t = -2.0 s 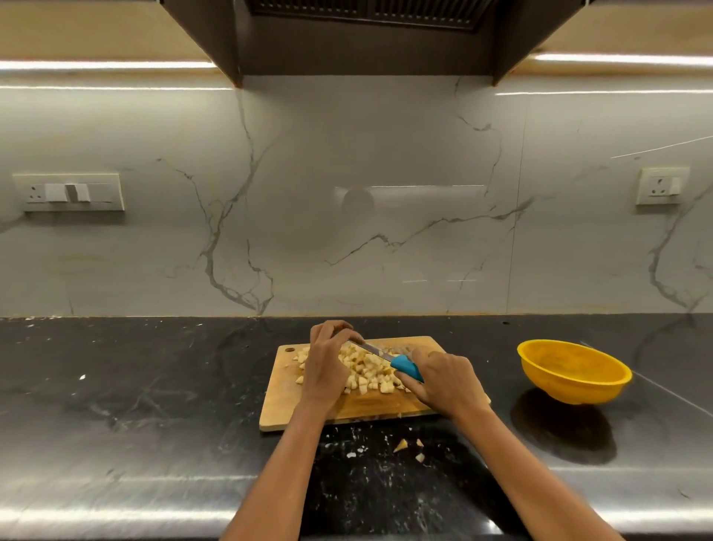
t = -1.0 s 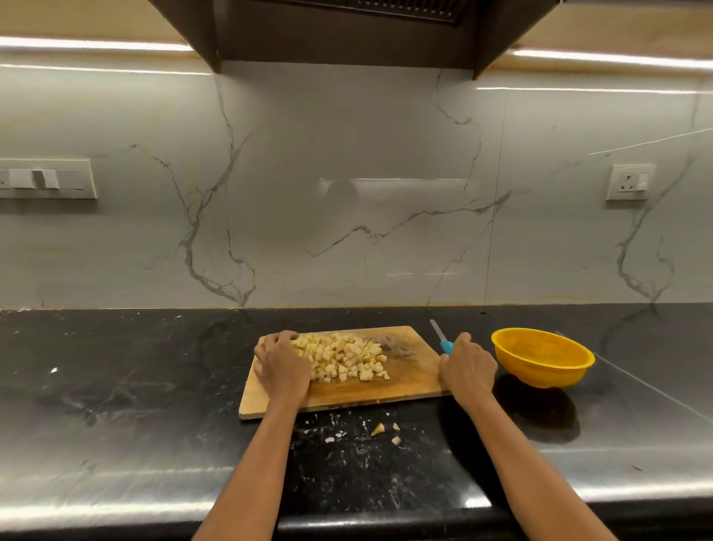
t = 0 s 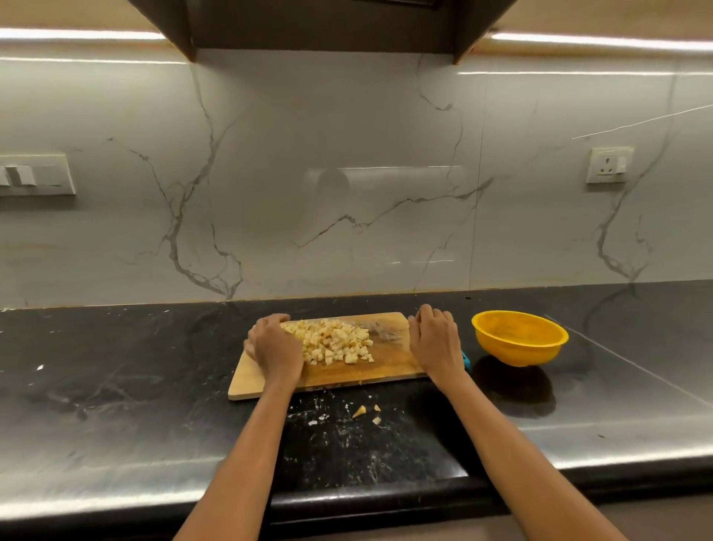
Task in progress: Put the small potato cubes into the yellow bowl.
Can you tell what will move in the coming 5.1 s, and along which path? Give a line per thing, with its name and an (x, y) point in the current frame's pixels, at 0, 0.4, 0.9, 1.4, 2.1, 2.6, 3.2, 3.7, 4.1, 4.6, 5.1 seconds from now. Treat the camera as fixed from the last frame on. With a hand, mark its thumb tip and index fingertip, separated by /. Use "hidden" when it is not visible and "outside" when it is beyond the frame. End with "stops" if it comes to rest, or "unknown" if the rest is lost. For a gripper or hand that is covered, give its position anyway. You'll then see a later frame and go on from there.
yellow plastic bowl: (519, 337) (506, 336) (501, 329) (360, 397) (345, 408) (350, 412) stops
wooden cutting board: (332, 352) (332, 352) (332, 352) (332, 352) (332, 352) (332, 351) (337, 353) (339, 345) (345, 329) (347, 318) (335, 310)
pile of small potato cubes: (328, 340) (328, 340) (328, 340) (328, 340) (328, 340) (328, 340) (328, 340) (328, 340) (326, 317) (324, 304) (289, 297)
left hand: (280, 336)/(284, 317) (434, 314)/(436, 301) (455, 307)/(449, 305) (299, 361)/(313, 377) (275, 371)/(296, 392) (251, 337)/(252, 339) (264, 347)/(246, 359) (264, 340)/(245, 351) (271, 325)/(250, 339) (231, 308)/(229, 321) (209, 303)/(214, 319)
right hand: (413, 314)/(418, 320) (520, 309)/(537, 308) (534, 303)/(541, 305) (402, 350)/(404, 347) (384, 358)/(400, 346) (406, 335)/(411, 333) (402, 334)/(416, 333) (411, 320)/(422, 323) (421, 299)/(434, 308) (438, 282)/(450, 295) (328, 289)/(337, 277)

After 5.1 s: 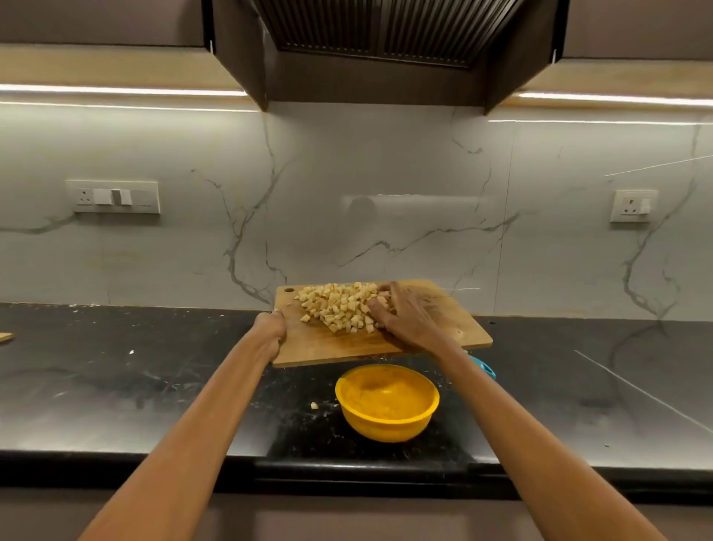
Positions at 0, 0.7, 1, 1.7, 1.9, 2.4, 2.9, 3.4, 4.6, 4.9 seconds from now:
wooden cutting board: (373, 322) (368, 340) (367, 340) (368, 340) (368, 341) (368, 339) (369, 339) (371, 321) (388, 335) (384, 336)
pile of small potato cubes: (342, 307) (350, 327) (347, 328) (349, 329) (348, 329) (349, 327) (349, 325) (353, 308) (368, 317) (359, 319)
left hand: (275, 309)/(275, 322) (276, 327)/(279, 342) (275, 325)/(276, 340) (274, 326)/(275, 340) (275, 327)/(276, 342) (275, 323)/(275, 338) (276, 322)/(277, 337) (283, 306)/(280, 321) (293, 325)/(295, 341) (287, 327)/(290, 345)
right hand: (372, 303)/(378, 294) (412, 333)/(393, 328) (409, 343)/(388, 342) (406, 346)/(401, 340) (424, 343)/(411, 343) (407, 354)/(392, 360) (417, 337)/(421, 330) (473, 316)/(482, 318) (314, 332)/(313, 329) (355, 356)/(355, 361)

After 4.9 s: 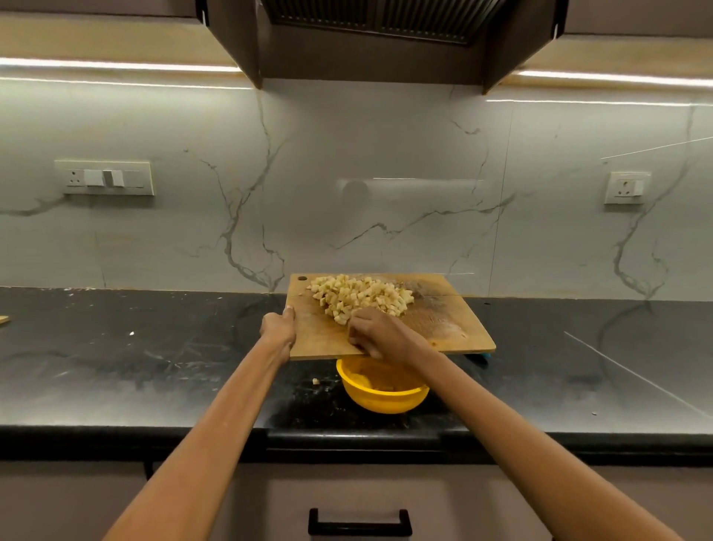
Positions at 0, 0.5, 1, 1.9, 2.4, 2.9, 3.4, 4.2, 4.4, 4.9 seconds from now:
right hand: (356, 333)/(356, 338) (411, 319)/(400, 315) (394, 309)/(377, 304) (400, 327)/(384, 325) (402, 345)/(379, 351) (416, 298)/(398, 294) (416, 322)/(401, 315) (408, 328)/(384, 324) (401, 323)/(379, 322) (423, 321)/(402, 318)

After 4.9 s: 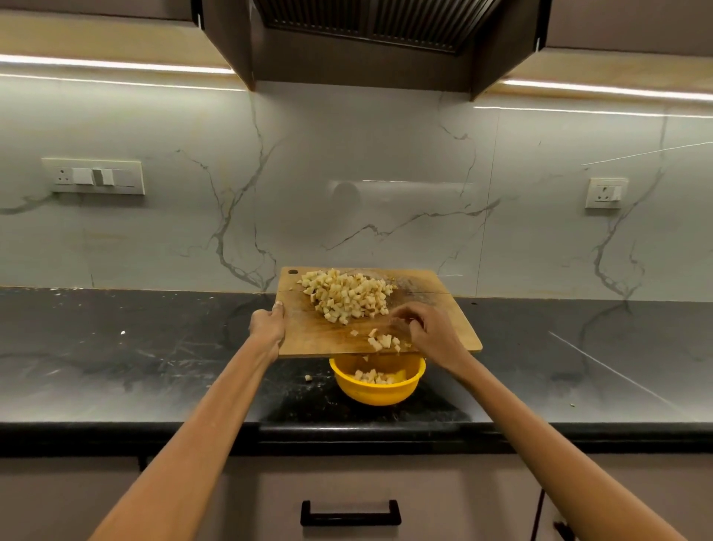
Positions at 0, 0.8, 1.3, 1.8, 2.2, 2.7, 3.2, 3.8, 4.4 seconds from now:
right hand: (412, 319)/(392, 315) (400, 291)/(386, 290) (378, 290)/(376, 288) (391, 314)/(377, 306) (398, 331)/(373, 327) (392, 323)/(368, 314) (341, 339)/(337, 339) (394, 344)/(371, 346) (324, 313)/(323, 314)

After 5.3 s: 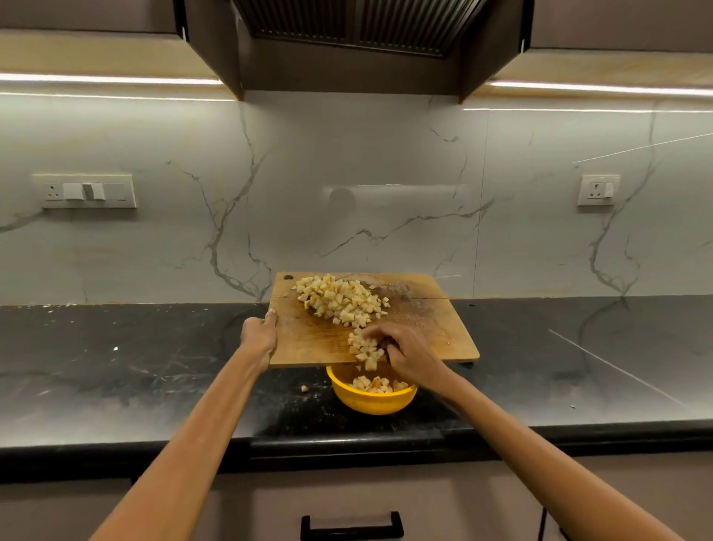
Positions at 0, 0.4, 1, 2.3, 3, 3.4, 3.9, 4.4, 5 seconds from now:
right hand: (390, 340)/(367, 334) (367, 317)/(350, 316) (335, 334)/(338, 342) (381, 343)/(360, 345) (356, 306)/(358, 306) (381, 295)/(372, 295) (372, 325)/(362, 333) (368, 324)/(356, 329) (386, 324)/(366, 334)

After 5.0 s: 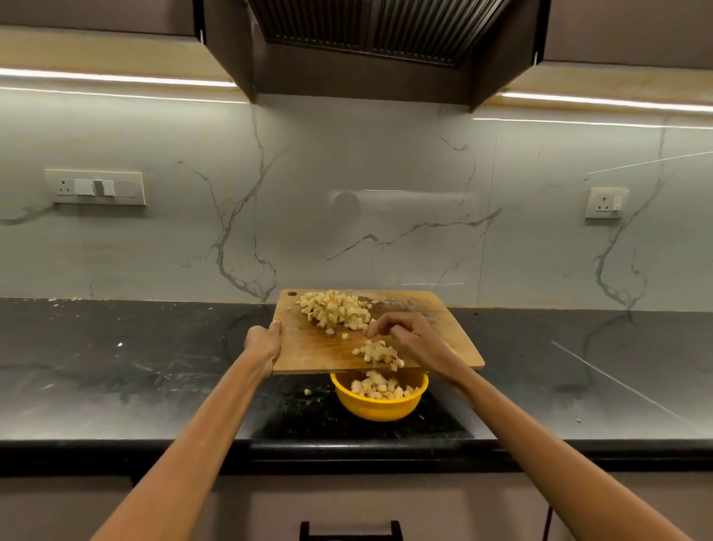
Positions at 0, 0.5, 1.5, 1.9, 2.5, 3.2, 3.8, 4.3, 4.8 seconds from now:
wooden cutting board: (371, 330) (372, 330) (374, 334) (372, 334) (371, 333) (369, 331) (367, 332) (367, 322) (358, 317)
pile of small potato cubes: (335, 310) (334, 309) (335, 313) (327, 314) (328, 313) (326, 311) (324, 312) (325, 301) (318, 296)
left hand: (275, 321)/(280, 340) (277, 321)/(279, 338) (277, 324)/(277, 341) (277, 324)/(278, 342) (275, 324)/(277, 342) (274, 322)/(277, 341) (273, 324)/(276, 340) (272, 311)/(274, 330) (266, 309)/(267, 326)
right hand: (392, 331)/(372, 340) (377, 323)/(356, 327) (359, 299)/(355, 294) (355, 329)/(353, 326) (363, 334)/(357, 340) (353, 351)/(350, 356) (384, 312)/(368, 335) (375, 315)/(351, 338) (381, 379)/(377, 377)

